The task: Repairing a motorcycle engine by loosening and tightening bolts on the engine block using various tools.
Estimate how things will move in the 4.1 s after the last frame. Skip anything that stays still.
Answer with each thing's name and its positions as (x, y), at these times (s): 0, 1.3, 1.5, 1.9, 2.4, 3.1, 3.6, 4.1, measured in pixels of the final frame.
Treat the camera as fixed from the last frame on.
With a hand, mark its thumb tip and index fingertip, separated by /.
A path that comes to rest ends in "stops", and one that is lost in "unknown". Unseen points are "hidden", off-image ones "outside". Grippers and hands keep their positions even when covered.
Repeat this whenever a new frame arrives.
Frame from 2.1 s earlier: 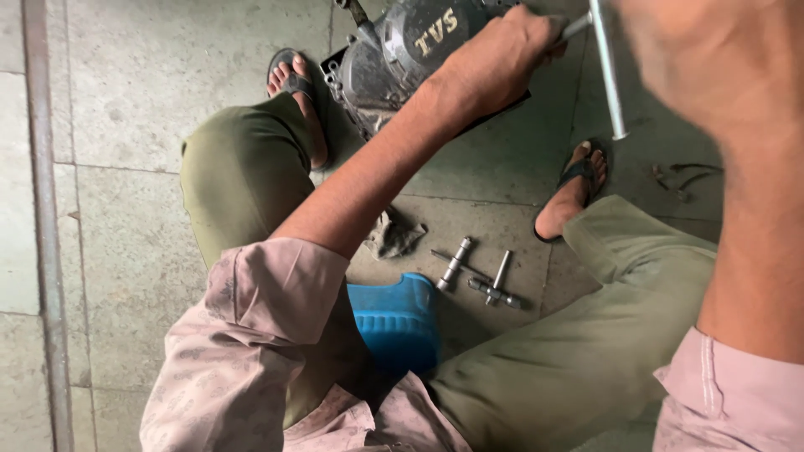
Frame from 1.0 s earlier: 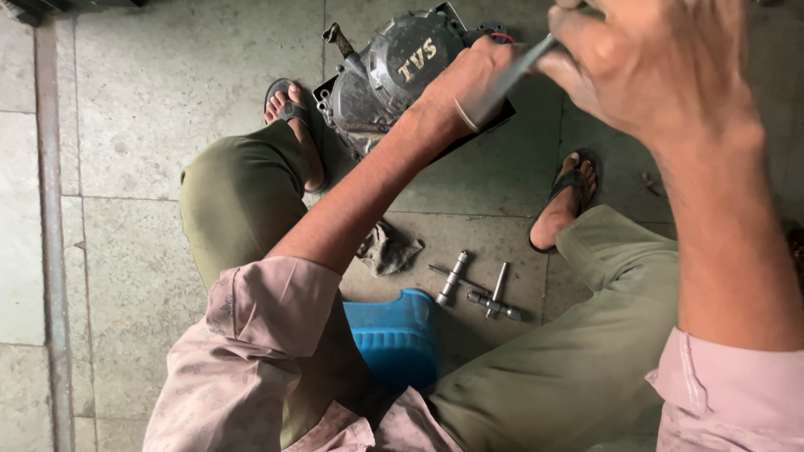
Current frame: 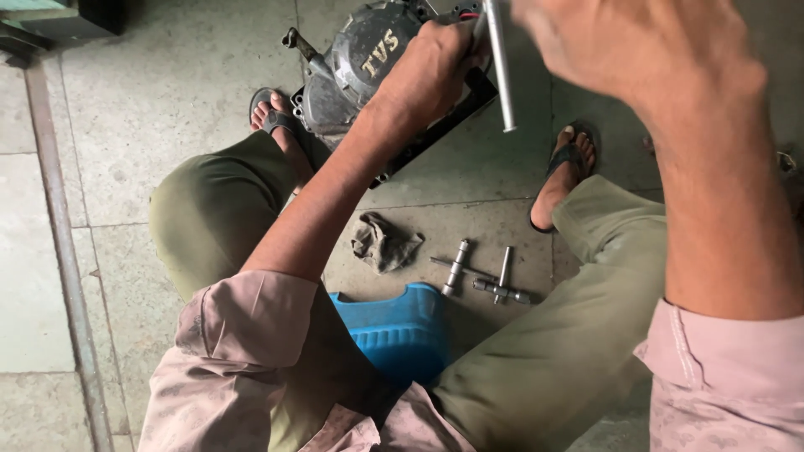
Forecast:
long steel T-handle socket wrench: (487, 25) (476, 25) (470, 23) (483, 35) (485, 41) (485, 36) (478, 29) (487, 41)
left hand: (473, 53)/(474, 48) (466, 62)/(463, 63) (464, 61)/(462, 59) (463, 65)/(472, 56) (468, 74)/(468, 69) (472, 62)/(467, 63) (467, 64)/(464, 66) (462, 75)/(469, 62)
right hand: (489, 38)/(523, 9) (479, 38)/(509, 1) (470, 22)/outside outside (505, 49)/(497, 2) (505, 27)/(523, 19) (492, 37)/(490, 7) (476, 62)/(509, 29)

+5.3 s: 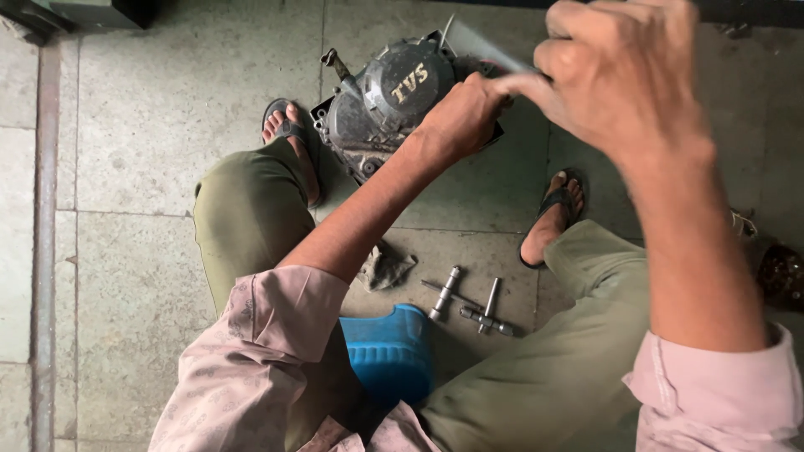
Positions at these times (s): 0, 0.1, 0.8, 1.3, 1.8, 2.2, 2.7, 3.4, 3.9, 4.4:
long steel T-handle socket wrench: (518, 73) (522, 81) (518, 64) (509, 61) (540, 69) (546, 60) (514, 74) (519, 86) (527, 69) (533, 67)
left hand: (490, 110)/(496, 96) (490, 107)/(493, 101) (490, 105)/(486, 104) (496, 100)/(500, 94) (507, 117)/(511, 97) (504, 109)/(506, 98) (496, 111)/(499, 108) (503, 109)/(506, 102) (502, 105)/(508, 97) (504, 90)/(514, 80)
right hand: (518, 85)/(544, 68) (518, 75)/(547, 62) (520, 84)/(552, 59) (505, 70)/(525, 57) (508, 67)/(545, 76) (513, 38)/(532, 41) (516, 84)/(525, 72) (520, 104)/(532, 63) (501, 69)/(549, 70) (510, 51)/(537, 63)

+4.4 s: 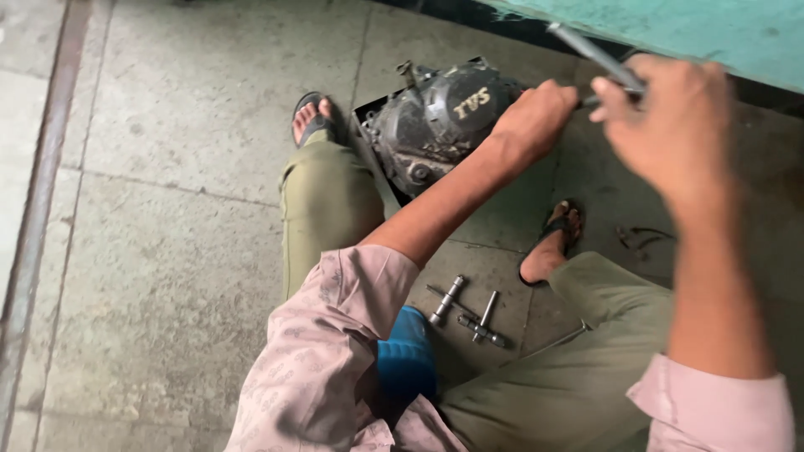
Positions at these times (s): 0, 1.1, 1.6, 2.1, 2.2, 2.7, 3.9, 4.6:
long steel T-handle socket wrench: (595, 99) (594, 107) (593, 127) (589, 113) (588, 114) (597, 127) (586, 94) (592, 106)
left hand: (551, 116)/(561, 109) (551, 126)/(556, 124) (558, 130)/(559, 124) (552, 131)/(559, 125) (550, 131)/(561, 122) (553, 133)/(558, 122) (547, 125)/(553, 114) (554, 124)/(556, 118)
right hand: (600, 81)/(618, 96) (617, 110)/(615, 111) (621, 127)/(600, 119) (616, 123)/(600, 107) (617, 122)/(603, 107) (619, 123)/(597, 108) (577, 85)/(612, 104) (581, 89)/outside

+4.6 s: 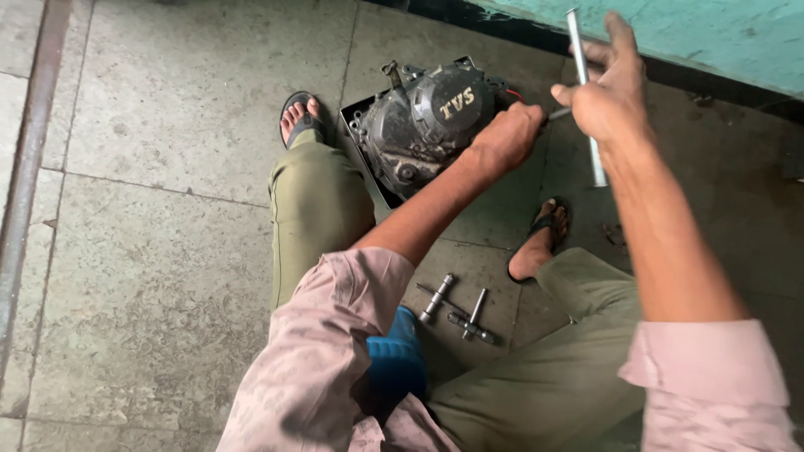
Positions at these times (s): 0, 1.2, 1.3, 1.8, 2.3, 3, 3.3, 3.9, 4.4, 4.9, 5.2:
long steel T-handle socket wrench: (565, 112) (565, 117) (565, 118) (548, 165) (552, 160) (549, 182) (534, 159) (535, 143) (503, 174) (493, 179) (490, 177)
left hand: (530, 129)/(532, 123) (528, 128)/(535, 122) (534, 127)/(536, 121) (508, 162)/(515, 156) (513, 156)/(518, 149) (518, 169)/(518, 163) (513, 170)/(515, 162) (523, 158)/(528, 145) (478, 182)/(481, 172) (471, 177)/(473, 170) (468, 178)/(471, 167)
right hand: (553, 96)/(604, 11) (580, 123)/(577, 117) (598, 128)/(578, 121) (567, 174)/(537, 161) (569, 170)/(542, 158) (553, 185)/(532, 176) (528, 166)/(529, 164) (541, 156)/(538, 148) (509, 188)/(482, 177) (498, 194)/(463, 179) (501, 190)/(466, 176)

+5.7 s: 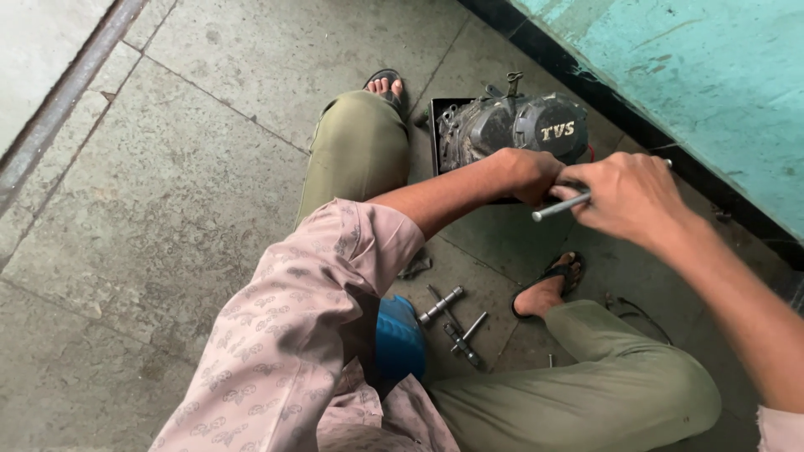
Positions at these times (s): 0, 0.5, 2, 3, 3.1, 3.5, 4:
long steel T-handle socket wrench: (575, 200) (584, 196) (634, 193) (677, 186) (680, 188) (677, 196) (666, 165)
left hand: (545, 211)/(547, 196) (535, 204)/(547, 191) (583, 214)/(591, 197) (641, 183)/(644, 178) (643, 182)/(644, 180) (638, 181)/(640, 181) (630, 179)/(635, 173)
right hand: (572, 199)/(566, 184) (581, 200)/(606, 176) (647, 177)/(643, 196) (709, 194)/(699, 185) (709, 195)/(697, 184) (701, 198)/(696, 188) (669, 163)/(702, 184)

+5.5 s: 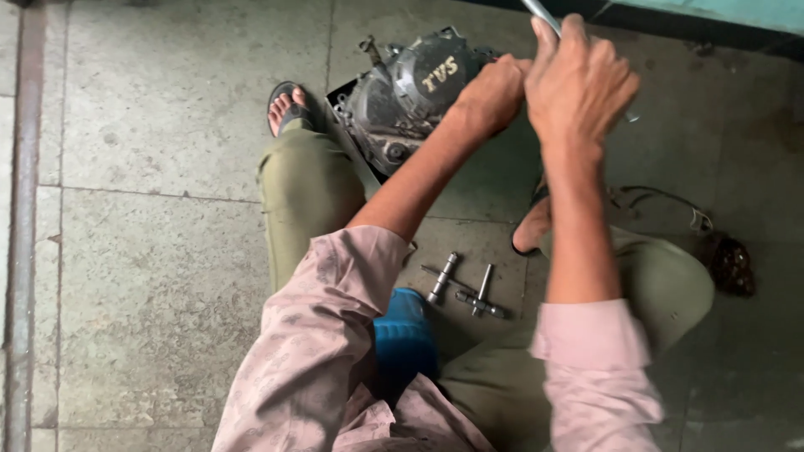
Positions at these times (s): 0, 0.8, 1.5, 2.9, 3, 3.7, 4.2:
long steel T-handle socket wrench: (548, 48) (567, 49) (558, 63) (568, 57) (574, 50) (554, 63) (564, 70)
left hand: (518, 86)/(525, 78) (532, 82)/(531, 64) (537, 83)/(539, 61) (524, 82)/(529, 74) (524, 82)/(529, 74) (530, 87)/(535, 83) (529, 94)/(541, 81)
right hand: (545, 23)/(569, 32) (576, 64)/(597, 57) (569, 59)/(587, 56) (613, 24)/(628, 9) (605, 45)/(611, 20) (574, 68)/(594, 44) (583, 73)/(605, 54)

